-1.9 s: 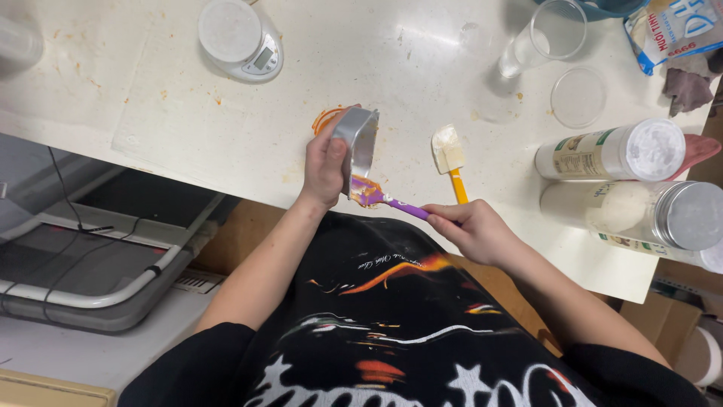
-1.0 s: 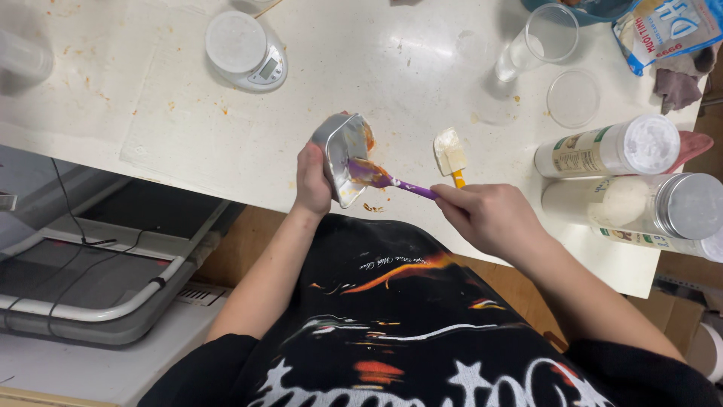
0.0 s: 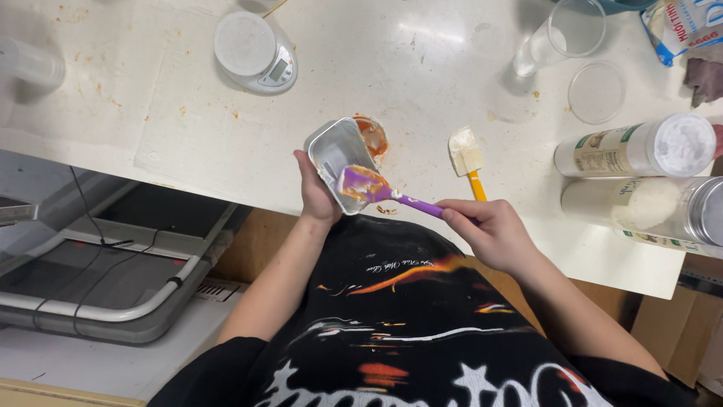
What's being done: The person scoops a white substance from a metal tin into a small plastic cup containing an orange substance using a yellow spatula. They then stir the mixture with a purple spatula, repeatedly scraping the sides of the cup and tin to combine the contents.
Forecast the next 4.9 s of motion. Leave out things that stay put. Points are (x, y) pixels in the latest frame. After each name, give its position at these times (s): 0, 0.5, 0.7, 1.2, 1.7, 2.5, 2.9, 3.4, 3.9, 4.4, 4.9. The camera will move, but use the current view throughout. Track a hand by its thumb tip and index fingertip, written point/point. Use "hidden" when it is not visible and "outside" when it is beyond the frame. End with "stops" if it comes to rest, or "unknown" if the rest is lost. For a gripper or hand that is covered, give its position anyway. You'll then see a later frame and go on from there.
small rectangular metal tin: (340, 158) (321, 151) (336, 156) (319, 152) (337, 150) (347, 157) (349, 156) (353, 147) (361, 164) (347, 173) (339, 142)
purple spatula: (393, 196) (371, 191) (366, 186) (370, 165) (365, 161) (377, 155) (389, 150) (405, 154) (423, 134) (416, 132) (443, 140)
left hand: (293, 150)/(344, 130) (283, 175)/(310, 116) (295, 177)/(316, 120) (270, 153)/(306, 121) (296, 165)/(318, 115) (295, 161)/(332, 124) (301, 160)/(338, 126) (320, 139)/(342, 107) (348, 122)/(370, 115) (356, 117)/(382, 140) (302, 102)/(351, 108)
right hand: (447, 214)/(437, 207) (415, 206)/(402, 205) (409, 204)/(394, 202) (418, 192)/(399, 191) (411, 183)/(394, 184) (424, 179)/(407, 175) (433, 181)/(417, 176) (453, 175)/(445, 169) (475, 138)/(471, 134) (469, 138)/(465, 126) (484, 167)/(480, 151)

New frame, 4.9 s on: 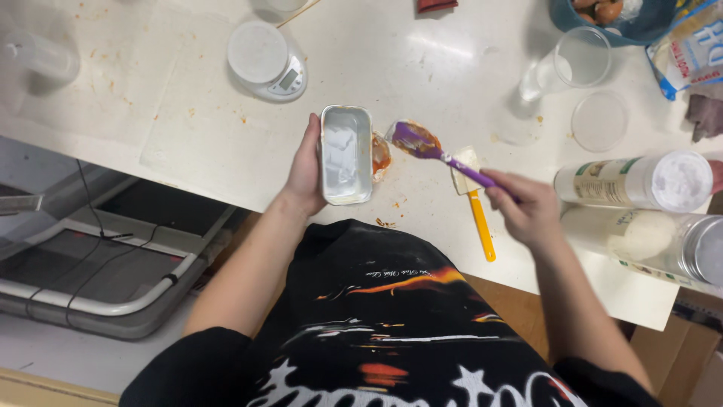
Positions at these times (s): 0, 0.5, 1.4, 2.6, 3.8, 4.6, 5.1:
small rectangular metal tin: (346, 155) (356, 159) (330, 136) (384, 177) (335, 156) (332, 160) (333, 164)
purple spatula: (447, 159) (440, 165) (407, 174) (429, 149) (418, 181) (428, 189) (404, 171)
left hand: (313, 115)/(360, 123) (329, 121)/(374, 131) (289, 142)/(316, 122) (366, 138)/(398, 145) (309, 139)/(337, 134) (308, 143)/(337, 138) (309, 145)/(338, 141)
right hand: (486, 189)/(482, 173) (480, 192)/(474, 180) (435, 214)/(427, 201) (463, 181)/(459, 168) (453, 207)/(442, 192) (460, 215)/(452, 201) (432, 182)/(423, 190)

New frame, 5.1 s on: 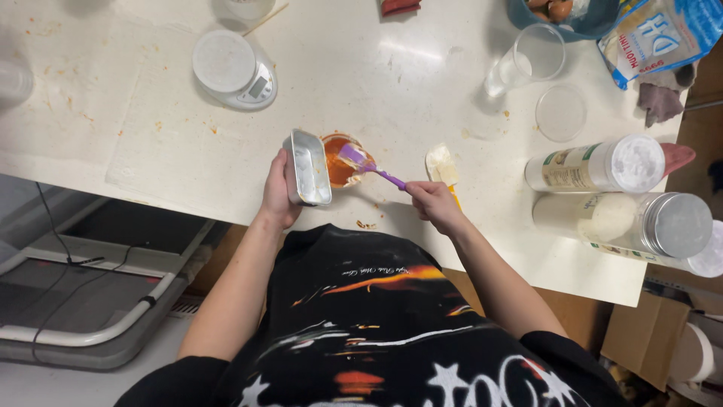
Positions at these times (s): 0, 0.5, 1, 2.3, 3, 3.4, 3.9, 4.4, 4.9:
small rectangular metal tin: (307, 168) (305, 169) (329, 166) (311, 155) (320, 163) (317, 155) (323, 159) (314, 151) (340, 171)
purple spatula: (378, 172) (427, 174) (392, 179) (376, 184) (364, 195) (381, 191) (363, 181) (370, 203) (379, 168)
left hand: (281, 151)/(310, 145) (278, 152)/(308, 144) (302, 144)/(335, 145) (285, 158)/(292, 116) (287, 154)/(310, 119) (288, 152)/(301, 111) (298, 163)/(306, 116) (289, 160)/(294, 112) (311, 163)/(330, 123)
right hand: (407, 181)/(399, 190) (453, 199)/(442, 201) (431, 205)/(428, 194) (420, 208)/(407, 205) (409, 209)/(396, 207) (430, 213)/(421, 204) (407, 203)/(391, 208) (415, 220)/(400, 223) (426, 192)/(410, 192)

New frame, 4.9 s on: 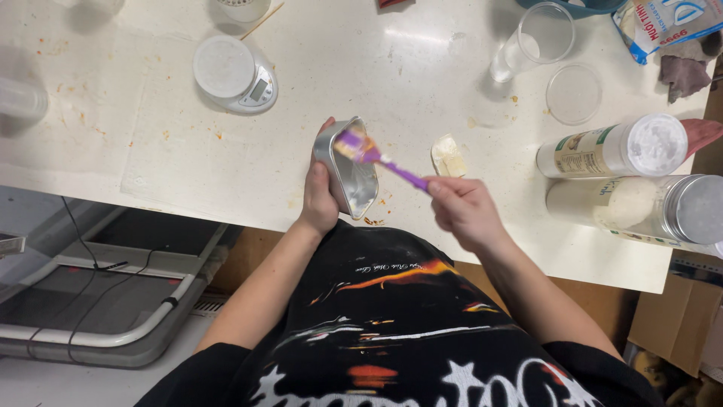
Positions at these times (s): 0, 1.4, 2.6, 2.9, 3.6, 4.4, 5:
small rectangular metal tin: (347, 170) (417, 158) stops
purple spatula: (386, 163) (416, 174) (379, 180) (393, 200) (362, 179) (384, 196) (386, 193)
small plastic cup of orange mixture: (350, 152) (350, 152) (314, 155) (315, 155) (307, 147) stops
left hand: (317, 163)/(334, 120) (343, 187)/(350, 192) (322, 156)/(323, 138) (322, 160)/(323, 142) (324, 158)/(329, 137) stops
right hand: (435, 184)/(419, 185) (449, 203)/(444, 191) (404, 205)/(399, 190) (424, 233)/(421, 218) (384, 208)/(384, 193) (406, 226)/(403, 218) (407, 217)/(408, 215)

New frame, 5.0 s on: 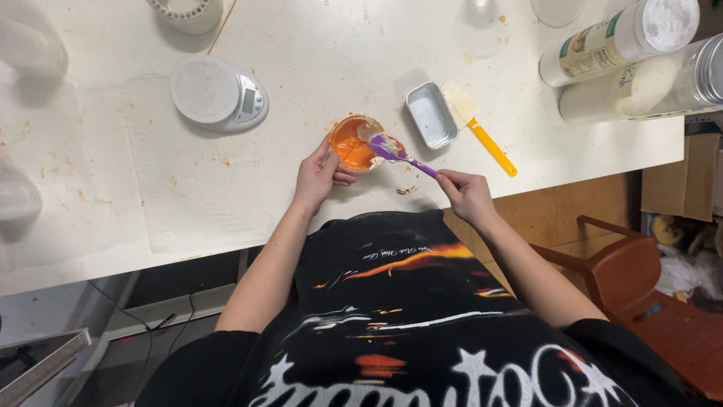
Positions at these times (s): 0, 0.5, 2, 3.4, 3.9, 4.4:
purple spatula: (407, 159) (433, 166) (393, 158) (412, 179) (397, 152) (414, 164)
right hand: (436, 175)/(435, 173) (462, 189)/(456, 185) (429, 177)/(415, 163) (448, 202)/(437, 187) (423, 167)/(416, 171) (440, 182)/(438, 180)

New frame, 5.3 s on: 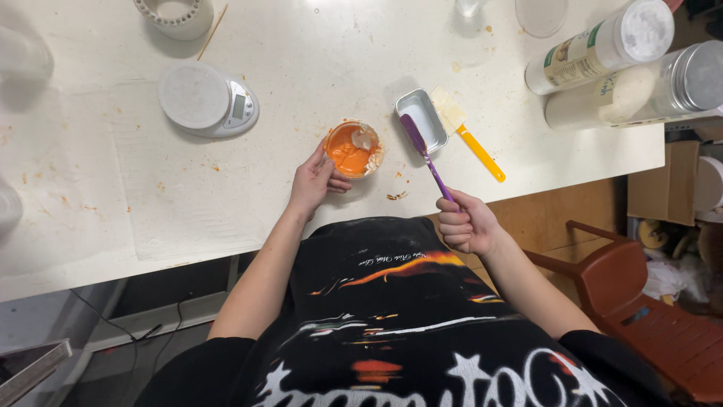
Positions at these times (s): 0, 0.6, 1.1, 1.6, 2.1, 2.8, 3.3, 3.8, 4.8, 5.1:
purple spatula: (427, 158) (378, 159) (412, 179) (417, 138) (402, 133) (407, 167) (401, 168) (385, 152) (399, 150) (395, 152)
small plastic cup of orange mixture: (352, 150) (356, 150) (354, 150) (361, 146) (370, 144) (382, 148) stops
left hand: (335, 154)/(330, 128) (338, 155)/(334, 128) (337, 153)/(334, 127) (343, 149)/(340, 121) (353, 135)/(360, 117) (361, 146)/(364, 129) (359, 154)/(359, 128) stops
right hand: (445, 187)/(461, 208) (407, 178)/(404, 170) (439, 195)/(436, 187) (451, 161)/(451, 152) (443, 132)/(439, 133) (432, 170)/(423, 181) (432, 177)/(417, 167) (424, 170)/(414, 161) (431, 164)/(428, 166) (414, 161)/(412, 161)

